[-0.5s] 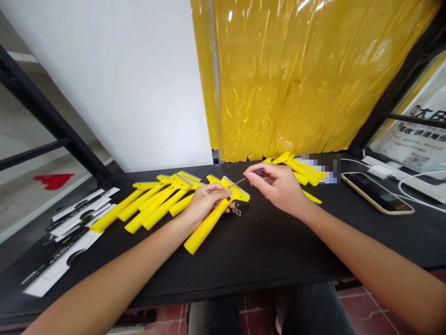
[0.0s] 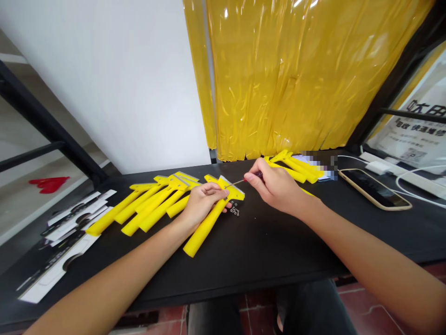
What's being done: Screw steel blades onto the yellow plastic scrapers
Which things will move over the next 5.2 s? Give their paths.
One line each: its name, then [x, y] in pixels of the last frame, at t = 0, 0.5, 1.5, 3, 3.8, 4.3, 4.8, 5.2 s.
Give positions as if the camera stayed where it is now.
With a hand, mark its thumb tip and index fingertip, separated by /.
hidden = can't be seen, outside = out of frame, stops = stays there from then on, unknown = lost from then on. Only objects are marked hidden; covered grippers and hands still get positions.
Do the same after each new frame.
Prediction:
yellow scraper with fitted blade: [211, 218] [208, 213] [208, 212] [205, 212] [203, 212] [194, 213] [171, 198] [159, 190]
small red-handled screwdriver: [249, 178] [249, 175] [247, 177] [245, 176] [245, 174] [243, 173] [274, 154] [289, 165]
left hand: [233, 192]/[224, 192] [228, 186]/[219, 187] [227, 185]/[217, 188] [224, 184]/[215, 186] [221, 182]/[213, 184] [214, 177]/[210, 177] unknown
right hand: [247, 177]/[250, 177] [249, 175]/[250, 171] [248, 176]/[254, 177] [246, 175]/[251, 177] [246, 177]/[248, 178] [244, 174]/[244, 182] [272, 159]/[275, 162] [282, 173]/[289, 172]

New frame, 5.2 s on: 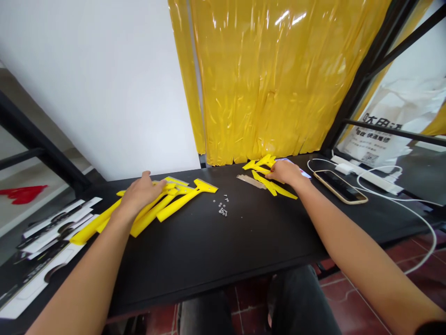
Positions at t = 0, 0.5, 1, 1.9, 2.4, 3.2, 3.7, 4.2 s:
small red-handled screwdriver: [272, 168] [228, 183] [248, 171] [241, 175] [226, 187] [230, 191] [234, 181] [260, 175]
yellow plastic scraper handle: hidden [216, 186] [188, 209] [190, 221] [190, 225] [191, 227] [188, 222] [188, 224]
steel blade: hidden hidden [244, 178] [235, 182] [222, 194] [221, 196] [214, 192] [216, 196]
left hand: [168, 180]/[152, 176] [202, 172]/[212, 179] [205, 183]/[204, 191] [215, 200]/[209, 212] [218, 202]/[214, 204] [223, 201]/[220, 207] [217, 196]/[212, 207] [217, 199]/[214, 209]
right hand: [266, 176]/[272, 175] [222, 188]/[218, 202] [244, 172]/[241, 174] [237, 184]/[240, 186] [220, 196]/[220, 189] [219, 201]/[226, 199] [225, 187]/[224, 193] [255, 185]/[260, 182]

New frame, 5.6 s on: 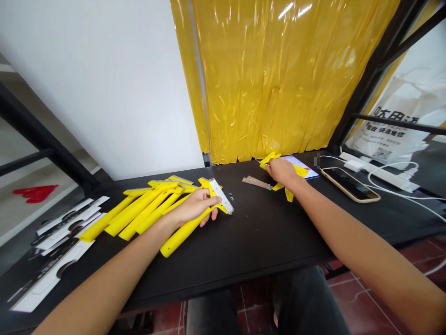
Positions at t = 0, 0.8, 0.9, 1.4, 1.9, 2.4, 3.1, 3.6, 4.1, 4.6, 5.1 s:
small red-handled screwdriver: [270, 166] [241, 189] [238, 190] [236, 187] [232, 192] [235, 187] stops
steel blade: [222, 195] [222, 196] [221, 196] [221, 197] [220, 202] [224, 199] [227, 205] [226, 207] [226, 207] [222, 204] [222, 203]
yellow plastic clamp plate: [272, 167] [233, 180] [231, 183] [223, 191] [221, 197] [224, 191] [222, 196] [222, 196] [222, 196] [223, 192] [223, 192]
left hand: [223, 199]/[220, 207] [224, 199]/[224, 206] [224, 199]/[224, 205] [221, 201]/[223, 204] [217, 201]/[219, 204] [224, 206]/[219, 207] [228, 211]/[218, 214] [226, 210]/[216, 219] [226, 210]/[215, 218] [227, 212]/[230, 211] [227, 208]/[230, 211]
right hand: [267, 165]/[270, 166] [232, 174]/[227, 181] [229, 180]/[226, 185] [224, 197]/[227, 195] [219, 201]/[225, 201] [223, 194]/[225, 192] [224, 196]/[223, 197] [223, 194]/[224, 198] [223, 195]/[224, 198] [223, 191]/[226, 195] [223, 191]/[225, 196]

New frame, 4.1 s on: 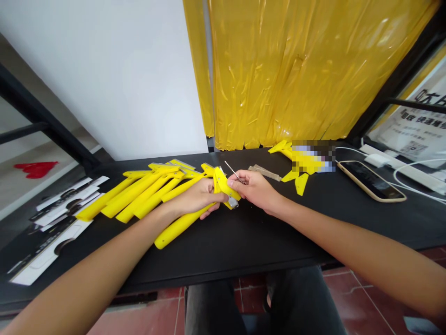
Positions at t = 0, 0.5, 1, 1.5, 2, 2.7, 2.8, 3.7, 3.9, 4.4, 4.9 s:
left hand: [229, 199]/[217, 207] [231, 201]/[233, 200] [230, 197]/[233, 200] [228, 200]/[229, 203] [231, 194]/[224, 203] [231, 194]/[224, 203] [231, 193]/[223, 202] [230, 185]/[225, 200] [231, 194]/[220, 202] stops

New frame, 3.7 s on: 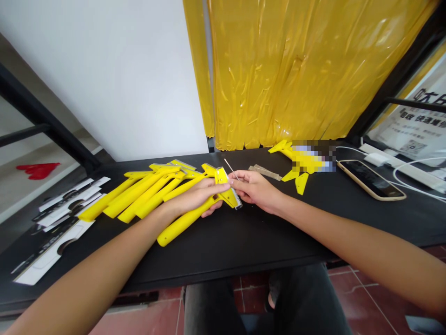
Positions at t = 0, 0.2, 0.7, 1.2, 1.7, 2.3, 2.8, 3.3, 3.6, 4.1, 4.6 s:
steel blade: [234, 194] [233, 190] [233, 190] [231, 188] [230, 188] [234, 192] [231, 190] [228, 185] [228, 186] [227, 179] [223, 175]
yellow plastic clamp plate: [226, 188] [226, 189] [226, 190] [224, 189] [223, 188] [226, 191] [224, 191] [221, 185] [221, 187] [222, 181] [218, 178]
left hand: [231, 185]/[226, 200] [232, 194]/[221, 202] [231, 195]/[221, 204] [231, 193]/[221, 201] [229, 193]/[223, 198] [234, 195]/[222, 208] [231, 192]/[223, 202] [227, 188]/[221, 196] [228, 189]/[222, 197] [228, 184]/[221, 193] [227, 181]/[222, 190]
right hand: [226, 181]/[228, 183] [226, 182]/[228, 182] [224, 185]/[228, 185] [226, 185]/[230, 187] [226, 186]/[230, 185] [222, 186]/[227, 186] [230, 173]/[234, 180] [236, 190]/[238, 188] [238, 188]/[239, 191] [231, 183]/[231, 186] [227, 189]/[228, 192]

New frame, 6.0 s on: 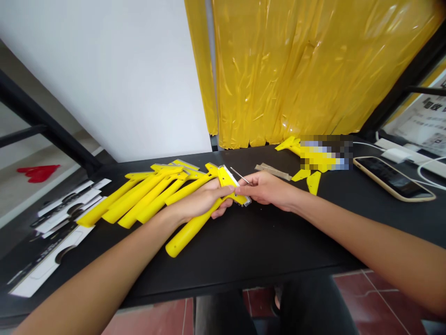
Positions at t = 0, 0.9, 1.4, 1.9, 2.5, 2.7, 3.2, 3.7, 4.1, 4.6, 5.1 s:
small red-handled screwdriver: [246, 181] [251, 171] [257, 163] [251, 180] [252, 167] [255, 164] [258, 166] [258, 166] [268, 153] [262, 159] [260, 162]
yellow plastic scraper handle: [201, 220] [215, 188] [200, 201] [203, 201] [212, 213] [212, 215] [211, 213] [209, 209] [217, 187] [216, 181] [217, 183]
steel blade: [235, 182] [237, 174] [221, 163] [225, 168] [234, 168] [244, 177] [243, 174] [241, 175] [242, 177] [243, 179] [243, 180]
yellow plastic clamp plate: [229, 185] [233, 179] [221, 171] [224, 174] [240, 182] [243, 186] [244, 185] [239, 182] [230, 181] hidden hidden
left hand: [239, 186]/[232, 194] [224, 191]/[235, 179] [223, 170]/[219, 173] [227, 175]/[222, 179] [241, 183]/[237, 189] [243, 187]/[238, 195] [244, 185]/[238, 183] [240, 182]/[233, 178] [231, 191]/[227, 187] [230, 191]/[233, 188] [225, 195]/[235, 192]
right hand: [234, 191]/[241, 196] [239, 171]/[245, 181] [249, 173]/[249, 173] [243, 186]/[243, 188] [239, 176]/[239, 178] [241, 173]/[240, 175] [242, 175]/[239, 176] [243, 173]/[240, 175] [253, 157]/[250, 162] [248, 164]/[245, 168] [243, 173]/[240, 173]

